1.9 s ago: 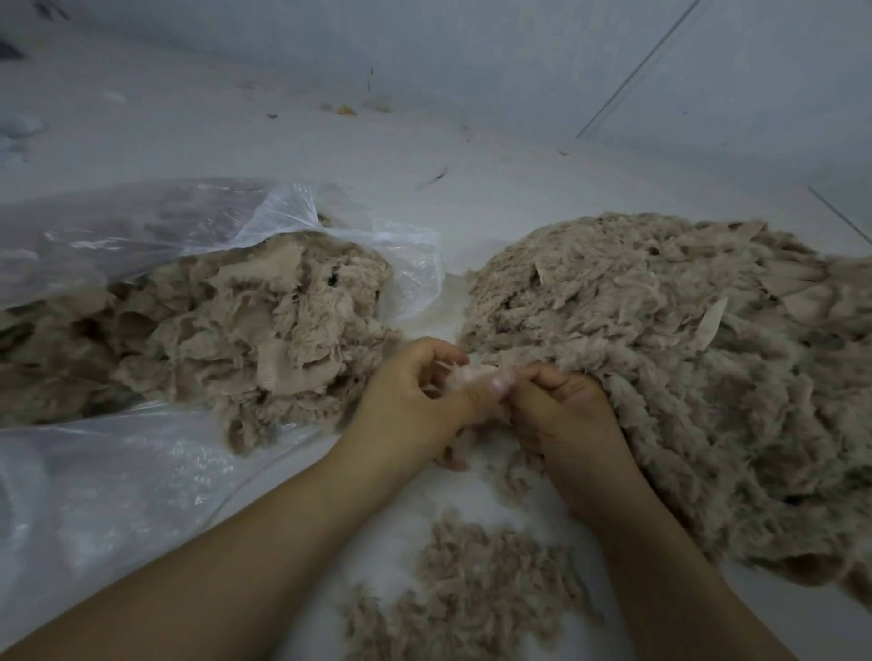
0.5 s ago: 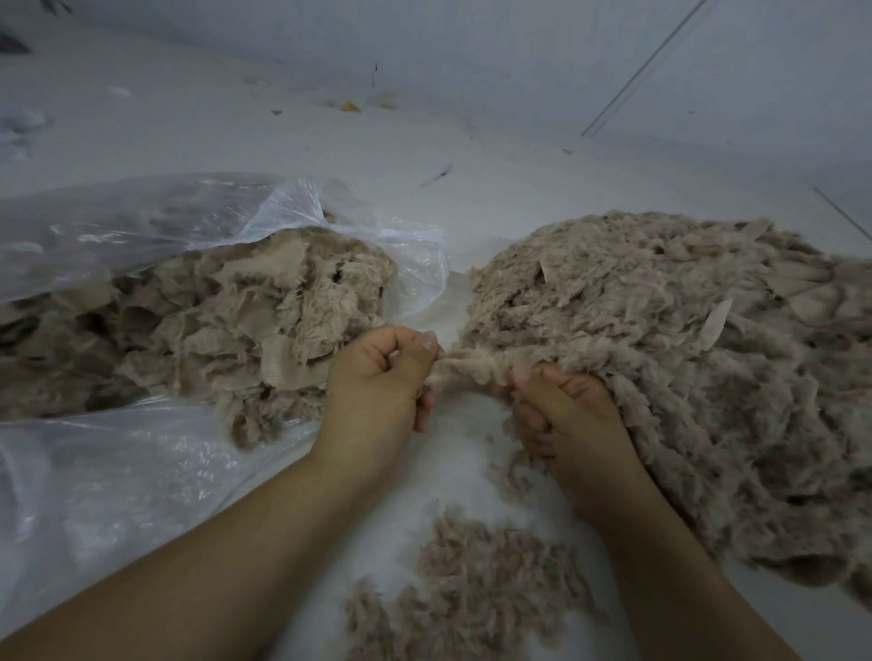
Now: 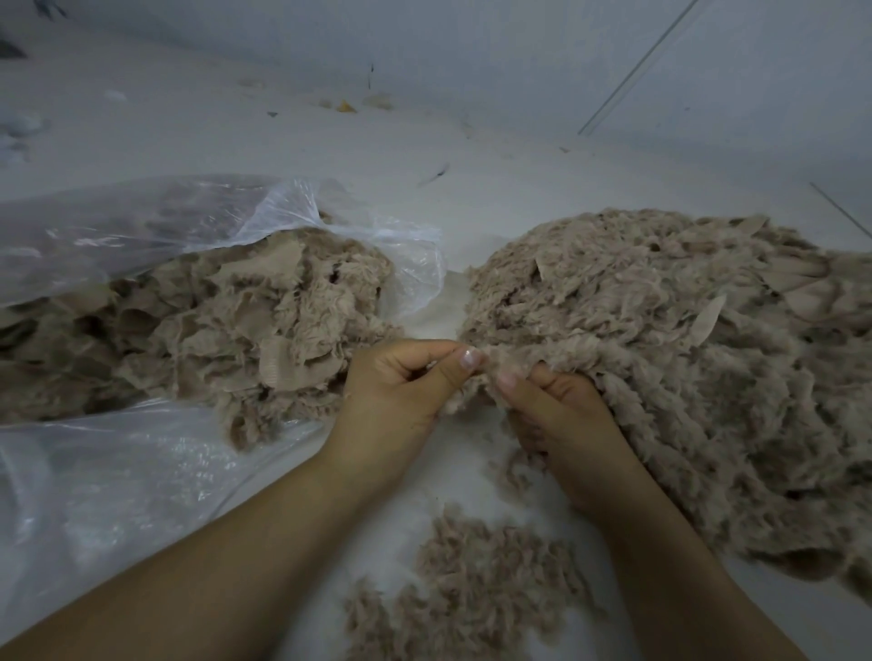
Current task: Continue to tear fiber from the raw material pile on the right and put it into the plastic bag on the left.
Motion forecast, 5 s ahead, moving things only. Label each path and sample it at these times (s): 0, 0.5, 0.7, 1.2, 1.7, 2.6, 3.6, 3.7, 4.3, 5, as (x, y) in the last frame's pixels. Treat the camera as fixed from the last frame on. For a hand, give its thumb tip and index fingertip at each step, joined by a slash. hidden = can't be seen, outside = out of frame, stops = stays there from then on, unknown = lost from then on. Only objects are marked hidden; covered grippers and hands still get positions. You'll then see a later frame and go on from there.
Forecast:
beige furry fabric scrap: (484, 373) (467, 374) (495, 378) (495, 398) (481, 398) hidden (332, 338) stops
beige furry fabric scrap: hidden hidden hidden hidden hidden hidden (478, 367) (480, 381) (483, 386) (480, 397)
left hand: (474, 355)/(487, 351) (426, 322)/(439, 330) (414, 318)/(422, 328) (499, 390)/(498, 361) (470, 356)/(468, 391) (338, 344)/(340, 337) (478, 382)/(482, 392) (485, 396)/(489, 402) (483, 370)/(481, 391) (487, 354)/(487, 375)
right hand: (489, 371)/(501, 411) (497, 383)/(495, 403) (510, 374)/(492, 374) (503, 384)/(477, 387) (500, 376)/(489, 404) (538, 348)/(506, 393) (501, 366)/(485, 395) (494, 378)/(478, 395) (504, 369)/(482, 383) (502, 367)/(467, 376)

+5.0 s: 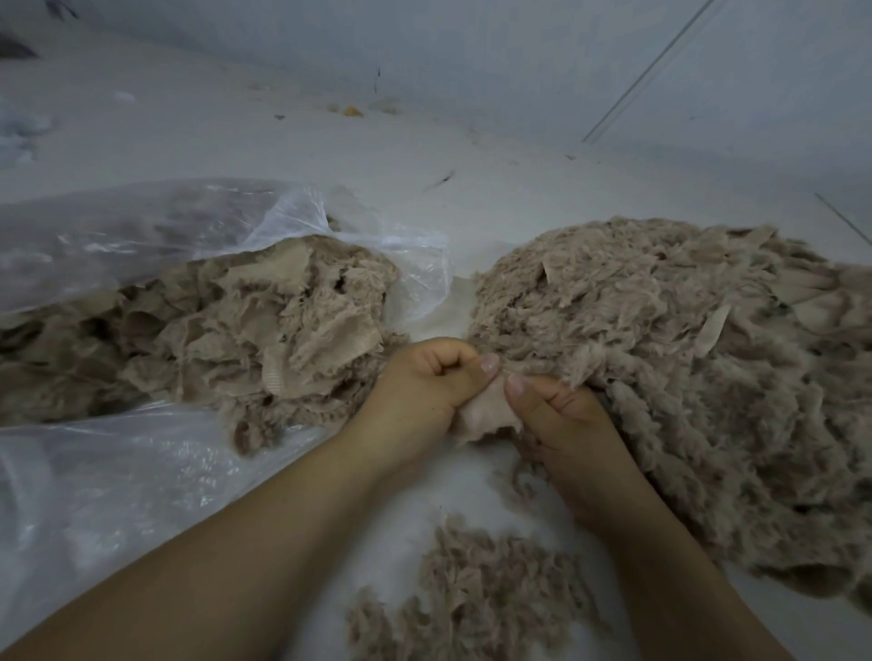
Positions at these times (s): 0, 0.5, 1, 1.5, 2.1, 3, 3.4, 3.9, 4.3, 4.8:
beige furry fabric scrap: (486, 406) (471, 367) (416, 356) (356, 345) stops
beige furry fabric scrap: hidden hidden hidden (514, 371) (515, 381) (491, 383) (473, 381) (472, 372) (450, 354) (484, 391)
left hand: (494, 362)/(494, 384) (448, 336)/(447, 342) (427, 362)/(432, 358) (487, 369)/(487, 390) (482, 401)/(506, 391) (489, 349)/(485, 393) (469, 337)/(466, 373) (468, 331)/(461, 371) (443, 316)/(452, 355) (478, 343)/(474, 389)
right hand: (509, 375)/(473, 384) (534, 365)/(518, 412) (568, 345)/(517, 408) (578, 345)/(519, 339) (531, 359)/(537, 431) (510, 375)/(534, 428) (495, 386)/(490, 428) (483, 400)/(472, 412) (472, 434)/(484, 447) (505, 387)/(479, 410)

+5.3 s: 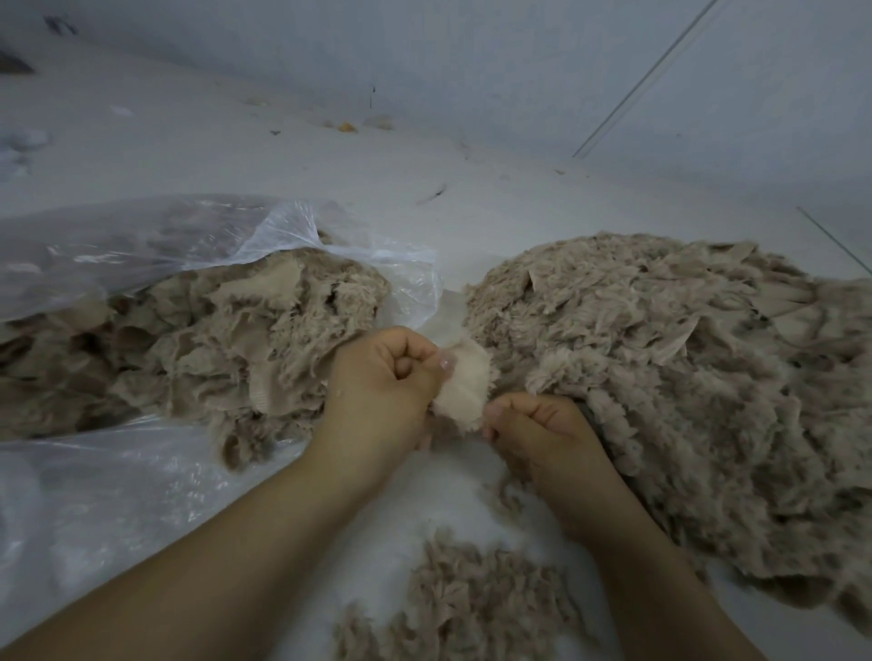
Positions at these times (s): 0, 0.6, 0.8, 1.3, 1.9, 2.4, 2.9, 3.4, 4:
beige furry fabric scrap: (463, 384) (376, 361) (348, 354) stops
beige furry fabric scrap: hidden hidden hidden hidden (475, 387) (481, 399) (474, 390) (493, 404) (470, 418)
left hand: (442, 350)/(436, 372) (413, 398)/(427, 391) (467, 485)/(445, 483) (487, 370)/(489, 371) (459, 404)/(455, 402) (473, 418)/(486, 399) (471, 398)/(476, 375) (469, 407)/(485, 419) (462, 348)/(465, 360)
right hand: (493, 406)/(489, 441) (505, 391)/(508, 423) (512, 383)/(511, 418) (518, 372)/(493, 387) (522, 365)/(505, 394) (512, 373)/(488, 398) (515, 361)/(517, 421) (503, 377)/(534, 435) (492, 396)/(474, 429)

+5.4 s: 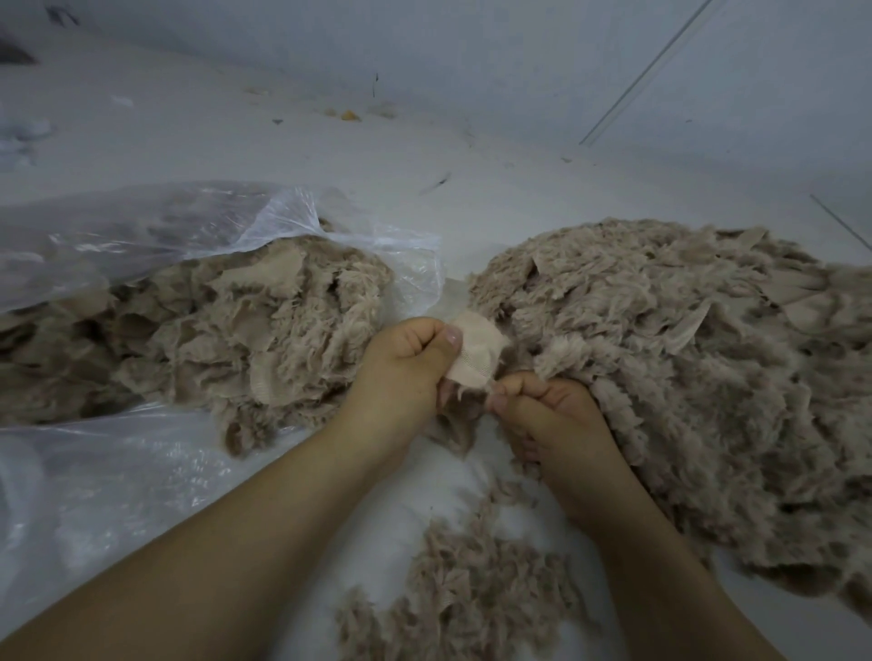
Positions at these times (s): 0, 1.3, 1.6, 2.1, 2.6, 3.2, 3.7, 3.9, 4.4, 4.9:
beige furry fabric scrap: (474, 350) hidden (341, 327) stops
beige furry fabric scrap: hidden hidden hidden (480, 385) (484, 394) (478, 408) (479, 380) (472, 405) (477, 407) (478, 408)
left hand: (453, 327)/(458, 370) (355, 330)/(340, 337) (452, 417)/(465, 412) (454, 358)/(466, 369) (480, 374)/(478, 379) (475, 351)/(459, 395) (495, 363)/(459, 386) (450, 380)/(456, 382) (460, 387)/(457, 379) (478, 403)/(466, 384)
right hand: (495, 395)/(497, 415) (515, 363)/(487, 397) (519, 362)/(490, 394) (495, 369)/(466, 408) (497, 377)/(492, 421) (491, 382)/(482, 415) (478, 384)/(463, 398) (479, 392)/(471, 406) (485, 389)/(475, 403) (494, 384)/(476, 393)

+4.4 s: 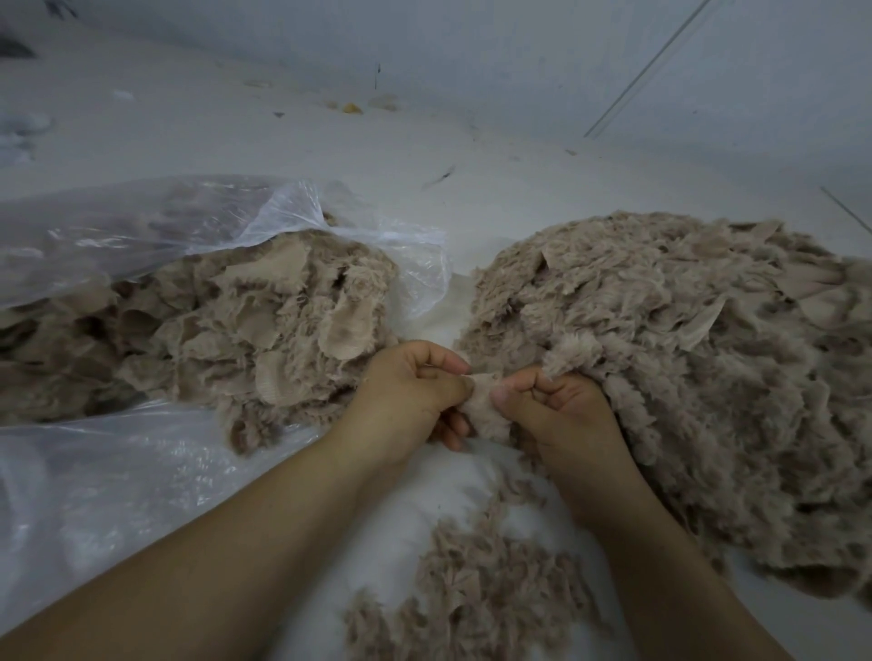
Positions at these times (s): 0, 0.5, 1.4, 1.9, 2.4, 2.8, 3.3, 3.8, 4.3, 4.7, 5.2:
beige furry fabric scrap: (485, 405) (486, 406) (493, 398) (496, 399) (490, 394) (438, 350) (390, 342) (346, 334) stops
left hand: (467, 384)/(465, 376) (486, 401)/(474, 381) (451, 335)/(458, 351) (510, 423)/(470, 438) (470, 340)/(470, 381) (418, 304)/(416, 314) (371, 318)/(358, 330) (485, 367)/(486, 357) (462, 372)/(470, 382) (441, 386)/(458, 410) (470, 391)/(483, 412)
right hand: (493, 386)/(484, 401) (502, 381)/(484, 390) (501, 381)/(488, 421) (503, 376)/(502, 411) (511, 371)/(486, 386) (512, 369)/(496, 397) (515, 364)/(496, 394) (535, 352)/(508, 376) (506, 366)/(491, 387) (525, 355)/(553, 413) (496, 373)/(472, 394)

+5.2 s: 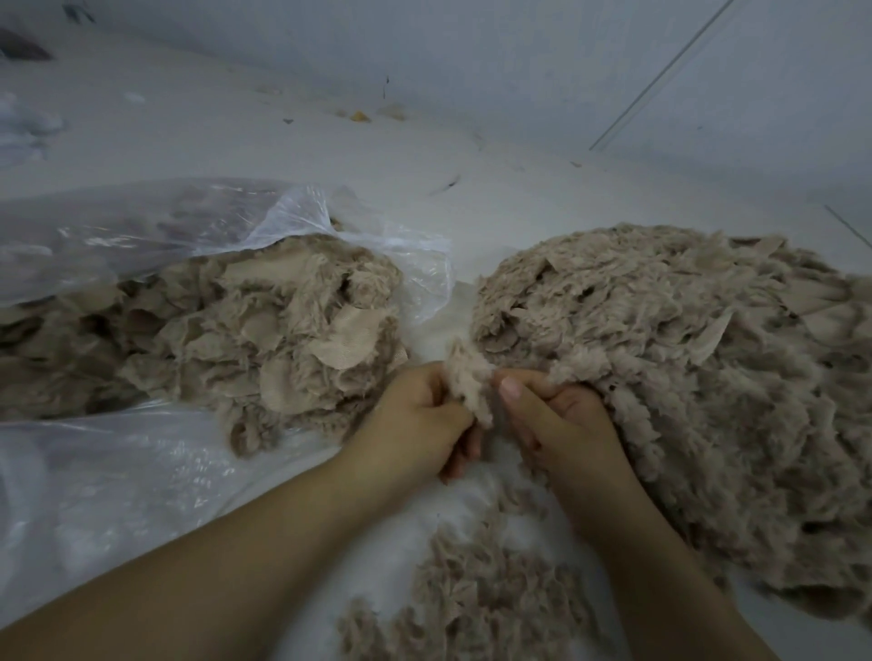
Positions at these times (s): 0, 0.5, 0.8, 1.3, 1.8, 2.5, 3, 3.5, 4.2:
beige furry fabric scrap: (469, 380) (501, 395) (479, 389) (487, 400) (507, 384) (498, 396) (419, 371) (342, 347) (342, 347)
left hand: (471, 399)/(485, 420) (502, 389)/(487, 420) (449, 348)/(451, 380) (459, 358)/(469, 398) (538, 436)/(486, 429) (497, 362)/(469, 386) (347, 302)/(349, 314) (505, 341)/(491, 303) (481, 388)/(474, 410)
right hand: (498, 381)/(473, 401) (508, 388)/(516, 435) (502, 392)/(526, 435) (508, 377)/(480, 401) (520, 365)/(516, 429) (507, 371)/(479, 394) (529, 368)/(498, 408) (534, 367)/(518, 413) (542, 381)/(526, 406)

